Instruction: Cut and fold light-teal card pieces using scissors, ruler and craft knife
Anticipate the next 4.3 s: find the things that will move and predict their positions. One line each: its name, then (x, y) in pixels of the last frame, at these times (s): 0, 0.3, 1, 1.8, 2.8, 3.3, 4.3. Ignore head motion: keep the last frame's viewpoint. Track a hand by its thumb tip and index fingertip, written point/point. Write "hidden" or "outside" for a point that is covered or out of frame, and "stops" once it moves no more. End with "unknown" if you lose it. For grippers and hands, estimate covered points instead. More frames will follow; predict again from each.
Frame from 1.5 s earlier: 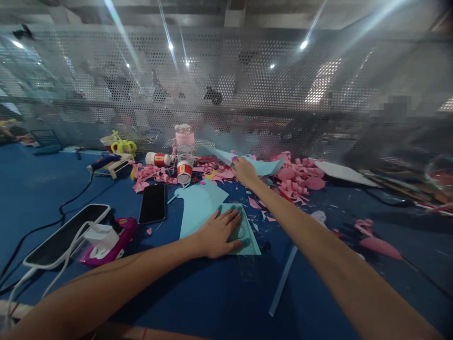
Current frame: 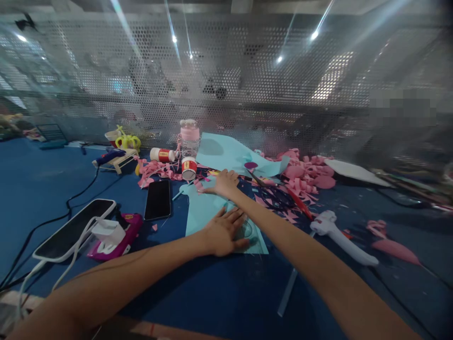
angular light-teal card offcut: (207, 196) (207, 195) (219, 185) stops
red craft knife: (297, 201) (297, 201) (297, 201) (297, 201) (256, 192) (295, 205) (281, 217)
left hand: (251, 243)/(249, 216) (250, 242)/(248, 216) (252, 243)/(249, 216) (251, 245)/(251, 217) (253, 244)/(247, 216) (257, 254)/(246, 215) (255, 264)/(248, 214)
right hand: (200, 189)/(222, 174) (203, 192)/(216, 176) (259, 181)/(267, 178) (247, 203)/(247, 194) (246, 205)/(257, 196) (276, 197)/(287, 212) (264, 225)/(272, 201)

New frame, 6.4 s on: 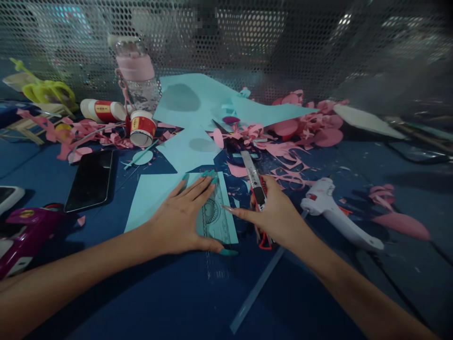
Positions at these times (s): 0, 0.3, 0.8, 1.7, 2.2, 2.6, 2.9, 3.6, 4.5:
right hand: (229, 206)/(249, 183) (230, 206)/(249, 183) (231, 204)/(250, 187) (232, 203)/(250, 186) stops

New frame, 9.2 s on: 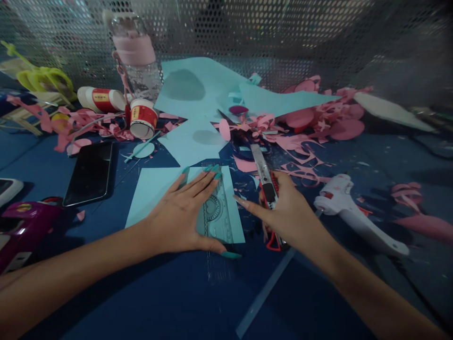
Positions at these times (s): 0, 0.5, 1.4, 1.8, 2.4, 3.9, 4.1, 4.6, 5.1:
red craft knife: (268, 189) (267, 189) (268, 189) (270, 192) (270, 192) (236, 203) (240, 202) (242, 211) (247, 234)
right hand: (240, 197)/(259, 180) (240, 198)/(259, 182) (246, 192)/(257, 181) (260, 186)/(264, 165) (259, 186)/(262, 169) (224, 200)/(219, 178) (226, 200)/(219, 180) (227, 210)/(221, 186) (232, 226)/(227, 195)

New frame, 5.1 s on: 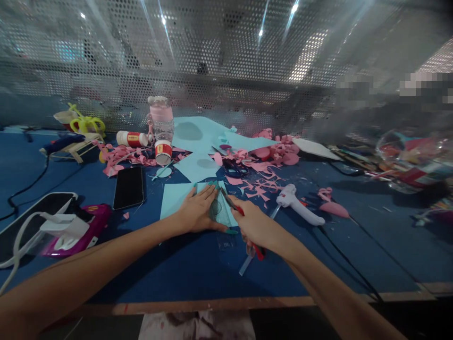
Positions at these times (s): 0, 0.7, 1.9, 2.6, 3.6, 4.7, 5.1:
red craft knife: (241, 215) (250, 235) (254, 254) (255, 254) (253, 256) (271, 272) (284, 275)
right hand: (232, 209)/(226, 196) (243, 229)/(232, 215) (247, 247)/(239, 226) (247, 248)/(240, 225) (248, 248)/(240, 227) (259, 260)/(248, 239) (266, 264)/(254, 241)

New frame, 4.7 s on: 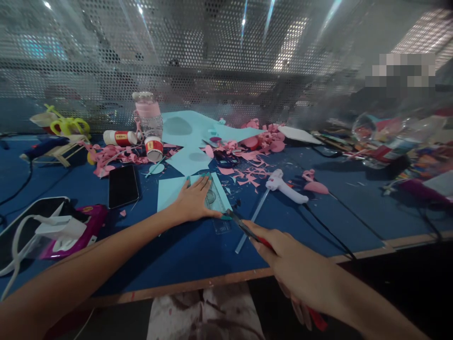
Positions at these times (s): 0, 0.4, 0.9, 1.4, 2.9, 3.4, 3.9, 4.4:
red craft knife: (263, 246) (274, 246) (265, 192) hidden (251, 179) stops
clear plastic ruler: hidden hidden (215, 202) (216, 199) (206, 187) stops
narrow light-teal card strip: (222, 192) (222, 192) (222, 192) (222, 192) (211, 184) (214, 193) stops
right hand: (252, 237)/(242, 221) (258, 239)/(247, 222) (254, 188)/(257, 170) (233, 167)/(245, 167) (220, 187)/(218, 187) (216, 188)/(220, 198) (221, 187)/(223, 197) (220, 188)/(223, 197)

